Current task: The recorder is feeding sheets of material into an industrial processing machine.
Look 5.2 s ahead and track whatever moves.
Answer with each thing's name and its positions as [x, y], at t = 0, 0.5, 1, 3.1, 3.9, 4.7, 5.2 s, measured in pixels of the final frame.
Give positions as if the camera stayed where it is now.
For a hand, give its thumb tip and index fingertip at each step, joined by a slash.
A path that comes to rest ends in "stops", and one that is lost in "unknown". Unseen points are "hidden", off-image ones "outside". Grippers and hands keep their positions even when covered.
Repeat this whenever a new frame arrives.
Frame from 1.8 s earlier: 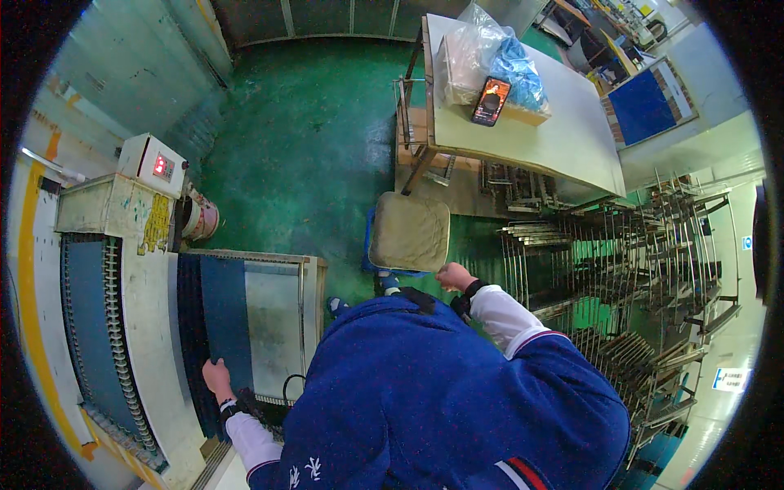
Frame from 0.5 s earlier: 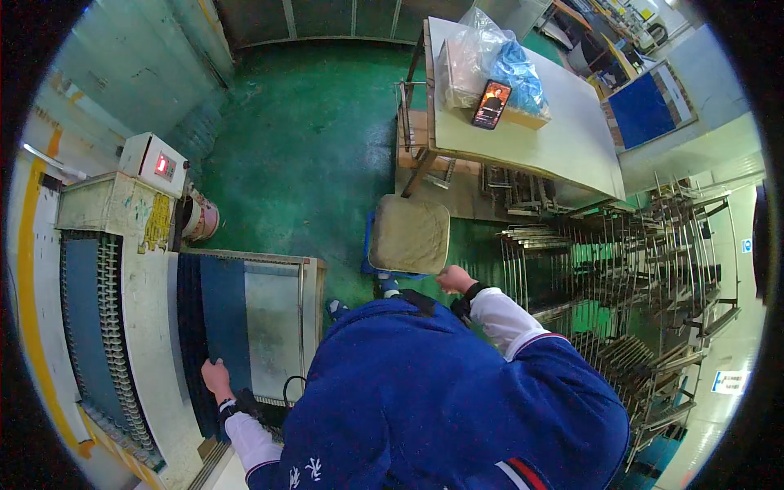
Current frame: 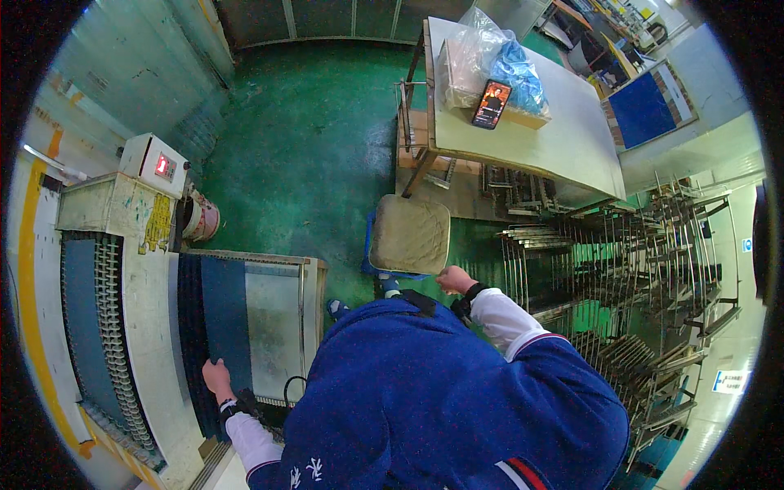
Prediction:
blue rectangular sheet: [225, 325] [225, 325] [226, 326] [122, 398] [106, 362] [100, 356] [104, 355]
left hand: [219, 361]/[213, 360] [220, 361]/[213, 360] [219, 361]/[213, 360] [175, 413]/[173, 409] [142, 366]/[144, 361] [137, 361]/[142, 354] [135, 359]/[139, 352]
right hand: [436, 282]/[443, 285] [436, 282]/[442, 285] [437, 282]/[442, 285] [415, 246]/[417, 250] [431, 266]/[431, 263] [428, 266]/[431, 267] [428, 268]/[428, 270]

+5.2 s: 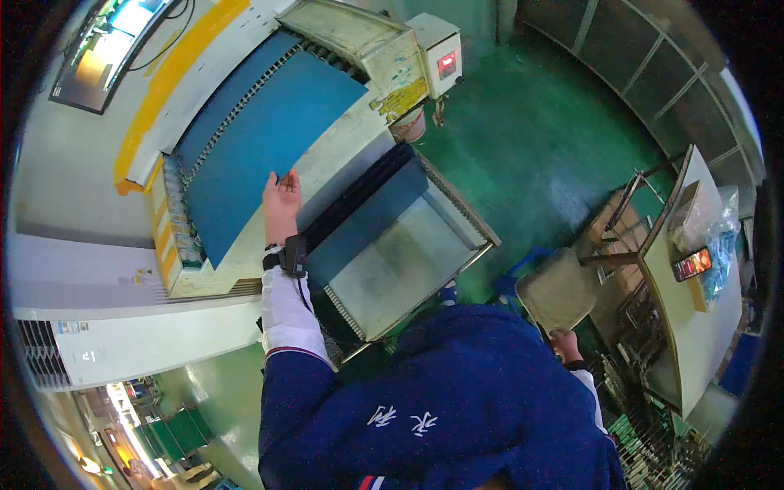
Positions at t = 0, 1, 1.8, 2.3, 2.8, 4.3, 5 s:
blue rectangular sheet: [267, 147] [360, 125] stops
left hand: [272, 173]/[282, 171] [340, 234]/[334, 228] [346, 233]/[342, 229] stops
right hand: [552, 332]/[551, 333] [543, 335]/[541, 340] [536, 351]/[534, 356] [547, 381]/[554, 346] [544, 422]/[566, 375] [545, 414]/[560, 364] unknown

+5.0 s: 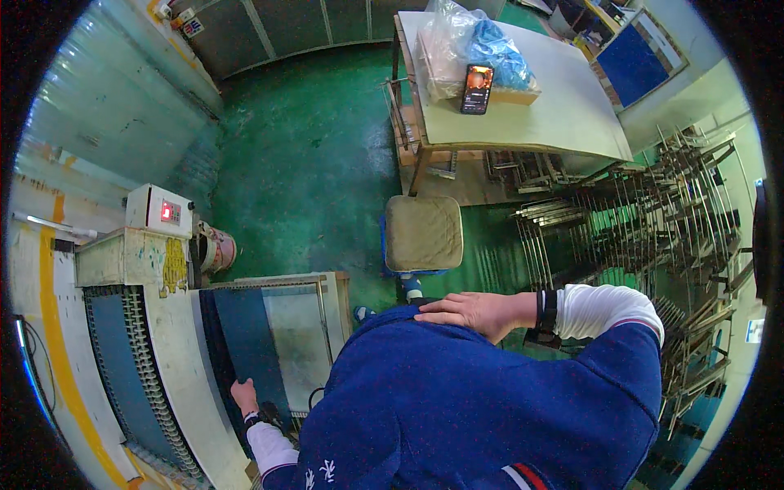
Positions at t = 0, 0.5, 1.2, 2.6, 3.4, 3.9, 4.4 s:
blue rectangular sheet: [246, 350] [246, 351] [235, 359] [168, 417] [150, 396] [152, 383] [150, 382]
left hand: [249, 381]/[244, 379] [250, 381]/[243, 379] [228, 394]/[216, 393] [228, 433]/[223, 430] [189, 405]/[191, 399] [181, 402]/[182, 393] [178, 402]/[180, 396]

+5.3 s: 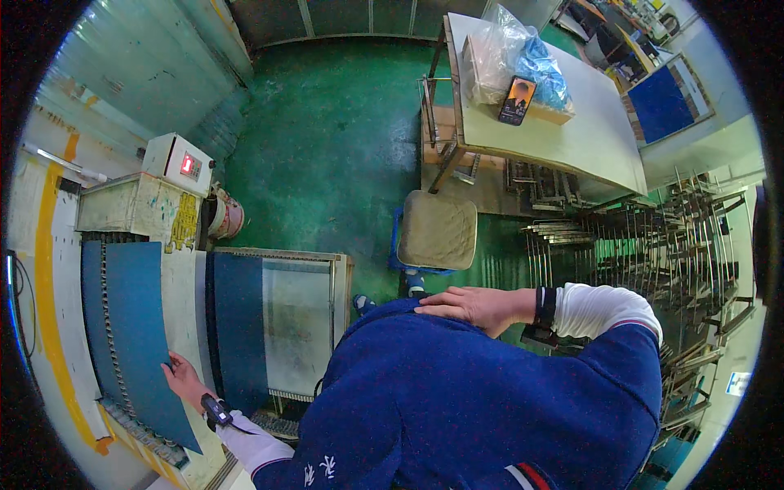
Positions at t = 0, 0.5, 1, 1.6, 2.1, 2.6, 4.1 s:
blue rectangular sheet: [137, 338] [134, 340] [131, 339] [119, 340] stops
left hand: [163, 363]/[163, 356] [161, 361]/[161, 354] [159, 358]/[161, 347] [173, 357]/[175, 349] [230, 356]/[215, 349] [231, 356]/[226, 355] [236, 355]/[230, 354]
right hand: [469, 340]/[423, 309] [468, 343]/[422, 313] [469, 351]/[420, 315] [454, 340]/[418, 314] [459, 345]/[418, 315] [468, 356]/[424, 322] unknown

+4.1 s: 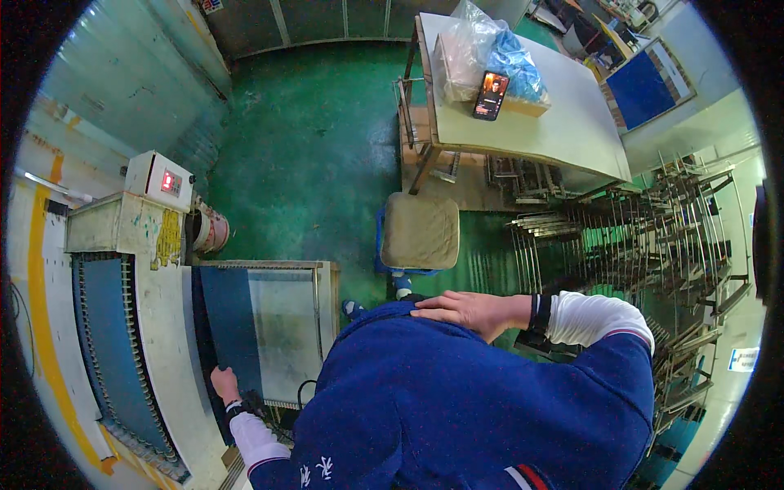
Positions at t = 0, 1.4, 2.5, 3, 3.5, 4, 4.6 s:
blue rectangular sheet: [229, 333] [231, 330] [230, 332] [229, 332] [214, 345] [151, 390] [172, 369]
left hand: [229, 369]/[223, 368] [231, 365]/[226, 367] [230, 366]/[226, 366] [231, 365]/[225, 367] [202, 388]/[189, 390] [191, 446]/[187, 438] [213, 410]/[209, 406]

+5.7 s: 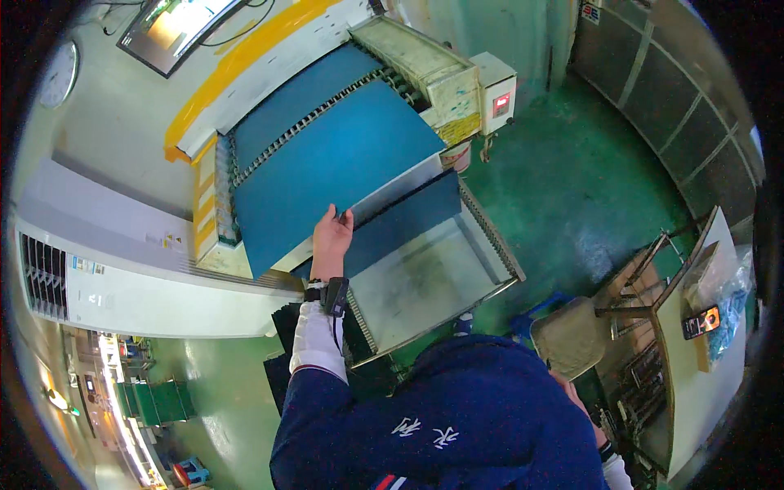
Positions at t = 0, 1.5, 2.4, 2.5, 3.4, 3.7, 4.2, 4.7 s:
blue rectangular sheet: [328, 169] [341, 155] [342, 148] [342, 147] [342, 139] stops
left hand: [330, 207]/[334, 206] [314, 184]/[321, 181] [315, 178]/[324, 177] [315, 177]/[325, 176] [371, 234]/[367, 221] [373, 238]/[370, 228] [371, 231]/[368, 226] [366, 236]/[362, 225]
right hand: [547, 403]/[548, 377] [530, 434]/[548, 382] [529, 430]/[546, 381] [530, 428]/[546, 381] [528, 416]/[535, 379] [524, 420]/[534, 381] [519, 439]/[540, 388] [522, 444]/[547, 391]

